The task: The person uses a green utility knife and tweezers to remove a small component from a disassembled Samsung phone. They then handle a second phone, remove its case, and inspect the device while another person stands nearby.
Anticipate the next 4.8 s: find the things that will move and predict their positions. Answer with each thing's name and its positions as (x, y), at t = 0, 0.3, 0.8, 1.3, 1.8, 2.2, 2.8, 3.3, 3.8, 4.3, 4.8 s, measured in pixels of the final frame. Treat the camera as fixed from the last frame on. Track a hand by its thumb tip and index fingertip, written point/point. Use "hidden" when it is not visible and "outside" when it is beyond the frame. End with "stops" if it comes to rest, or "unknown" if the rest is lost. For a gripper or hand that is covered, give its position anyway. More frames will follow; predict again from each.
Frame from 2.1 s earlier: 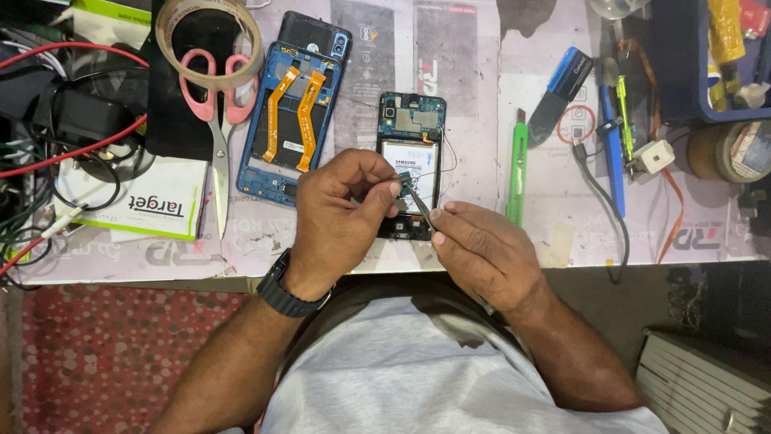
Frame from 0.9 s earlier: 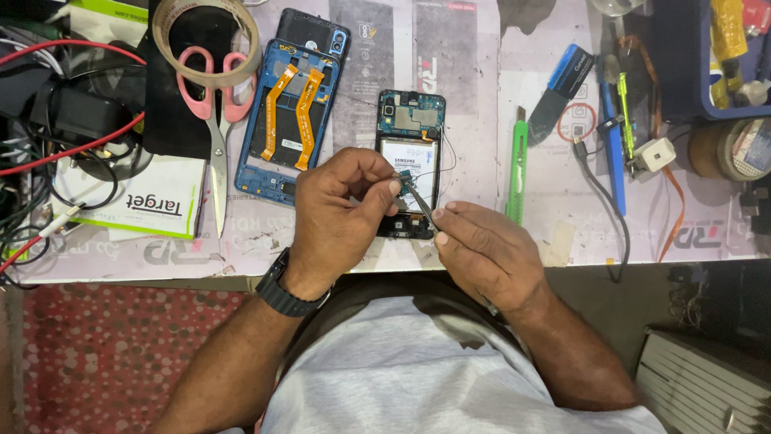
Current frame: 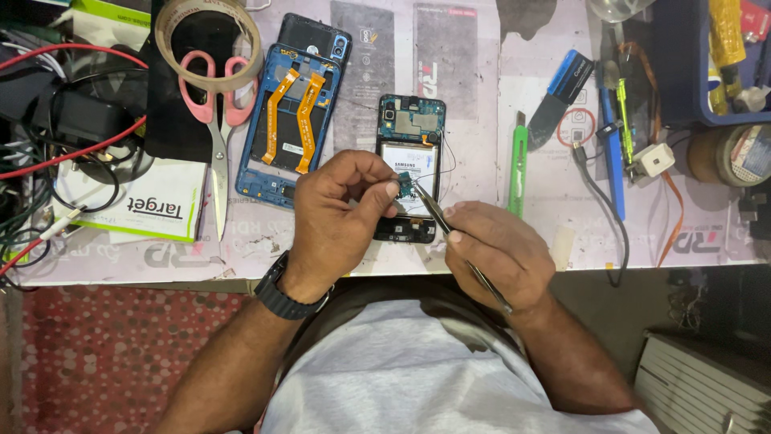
right hand: (448, 228)/(458, 231) (449, 228)/(455, 231) (442, 231)/(452, 235) (444, 229)/(454, 232) (445, 230)/(454, 233) (445, 229)/(456, 230) (444, 230)/(456, 232) (445, 230)/(455, 235) (446, 231)/(458, 233) (450, 237)/(470, 236) (418, 207)/(430, 179)

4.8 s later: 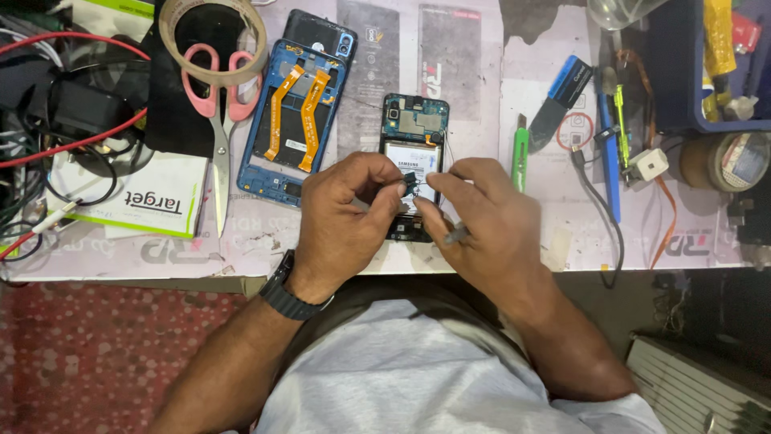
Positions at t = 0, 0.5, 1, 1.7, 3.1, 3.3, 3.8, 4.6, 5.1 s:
metal tweezers: (458, 234) (447, 219) (436, 223) (452, 230) (636, 253) (593, 238) (547, 210) (513, 250) (517, 235)
small teal circuit board: (410, 183) (411, 181) (411, 180) (405, 183) (410, 185) (414, 187) (416, 189) (416, 200) (417, 199)
left hand: (399, 184)/(395, 180) (400, 185)/(397, 179) (400, 183)/(397, 178) (396, 181)/(394, 177) (399, 184)/(396, 175) (402, 185)/(398, 178) (406, 192)/(400, 183) (406, 197)/(401, 188) (406, 198)/(402, 189)
right hand: (421, 206)/(435, 178) (419, 193)/(427, 181) (416, 189)/(427, 181) (430, 198)/(437, 189) (682, 277)/(599, 211) (650, 270)/(571, 220) (518, 195)/(534, 185) (488, 229)/(501, 223) (505, 223)/(507, 208)

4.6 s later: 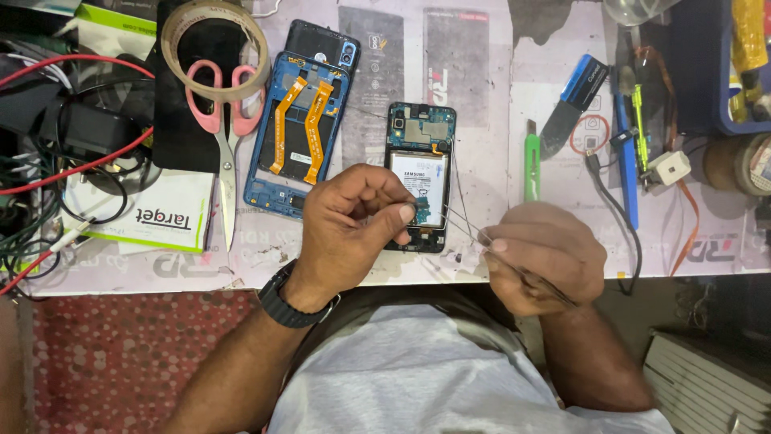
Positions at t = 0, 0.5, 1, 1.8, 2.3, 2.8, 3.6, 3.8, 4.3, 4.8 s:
metal tweezers: (518, 264) (522, 248) (512, 255) (500, 267) (498, 268) (524, 264) (534, 222) (557, 238) (485, 210) (464, 222)
small teal circuit board: (419, 211) (420, 210) (419, 208) (420, 210) (421, 213) (411, 202) (404, 197) (409, 195) (417, 201) (418, 210)
green utility knife: (531, 172) (531, 172) (531, 172) (531, 172) (531, 172) (531, 172) (519, 172) (529, 180) (521, 150) (521, 150)
left hand: (410, 208)/(404, 198) (409, 209)/(405, 200) (408, 207)/(403, 200) (410, 208)/(407, 203) (412, 210)/(408, 204) (404, 202)/(400, 200) (397, 196)/(394, 193) (398, 196)/(397, 195) (409, 203)/(405, 198) (411, 202)/(409, 197)
right hand: (493, 241)/(505, 237) (511, 235)/(512, 221) (493, 237)/(499, 228) (472, 251)/(485, 242) (473, 250)/(484, 242) (506, 255)/(517, 234) (518, 195)/(530, 183) (522, 202)/(543, 185) (445, 231)/(465, 212) (416, 223)/(441, 218)

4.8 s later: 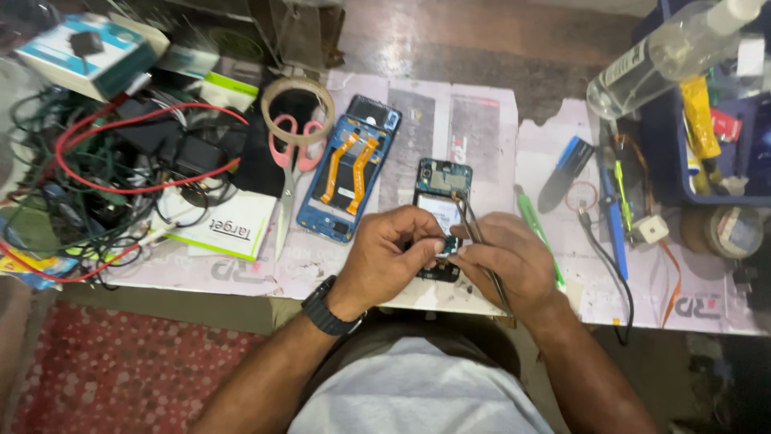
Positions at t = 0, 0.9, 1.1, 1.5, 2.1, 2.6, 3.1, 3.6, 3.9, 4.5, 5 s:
metal tweezers: (484, 253) (500, 245) (504, 244) (505, 247) (501, 250) (510, 240) (507, 242) (501, 253) (508, 245) (537, 292) (609, 265)
small teal circuit board: (447, 246) (449, 246) (452, 244) (454, 247) (456, 246) (457, 238) (455, 240) (456, 249) (448, 241) (335, 199) (333, 202)
left hand: (440, 242)/(439, 239) (430, 238)/(431, 224) (432, 251)/(438, 223) (440, 255)/(444, 235) (446, 250)/(442, 240) (436, 237)/(445, 231) (438, 237)/(445, 232) (442, 244)/(444, 244) (430, 248)/(431, 231) (311, 199)/(313, 189) (321, 200)/(331, 190)
right hand: (446, 255)/(467, 246) (462, 254)/(487, 247) (464, 255)/(491, 248) (466, 254)/(488, 246) (470, 250)/(486, 246) (479, 243)/(494, 241) (476, 246)/(491, 244) (471, 249)/(487, 256) (481, 241)/(494, 243) (518, 254)/(525, 250) (598, 274)/(593, 268)

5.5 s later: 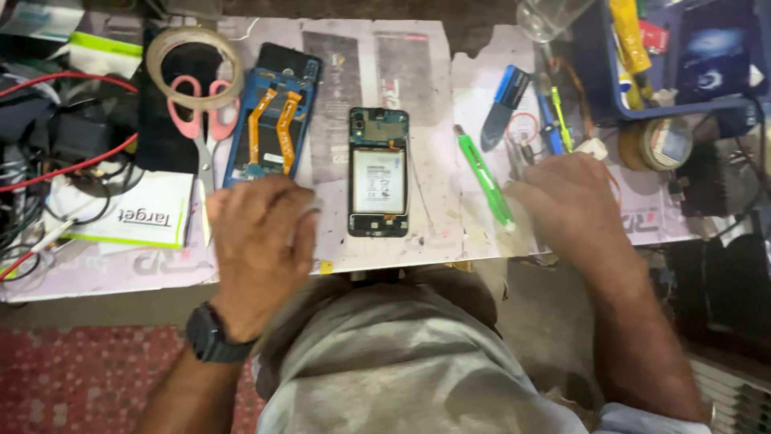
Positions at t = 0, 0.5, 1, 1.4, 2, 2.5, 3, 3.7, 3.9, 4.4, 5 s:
metal tweezers: (520, 171) (513, 172) (506, 174) (499, 175) (499, 175) hidden hidden hidden hidden hidden hidden
disassembled Samsung phone with white battery: (378, 172) (378, 172) (378, 172) (378, 172) (378, 172) (378, 172) (365, 184) (259, 144) (235, 138) (228, 126) (228, 126)
left hand: (310, 215)/(310, 199) (311, 222)/(305, 208) (310, 231)/(300, 218) (316, 227)/(303, 209) (318, 232)/(303, 213) (339, 247)/(326, 219) (347, 254)/(334, 231) (186, 251)/(146, 244) (186, 240)/(151, 233) (191, 208)/(156, 195) (211, 205)/(183, 194)
right hand: (523, 202)/(508, 189) (502, 163)/(504, 134) (474, 166)/(482, 145) (438, 192)/(433, 178) (440, 215)/(445, 213) (420, 162)/(414, 143) (361, 136)/(382, 118) (283, 74)/(286, 66) (257, 69)/(263, 64) (359, 10)/outside outside

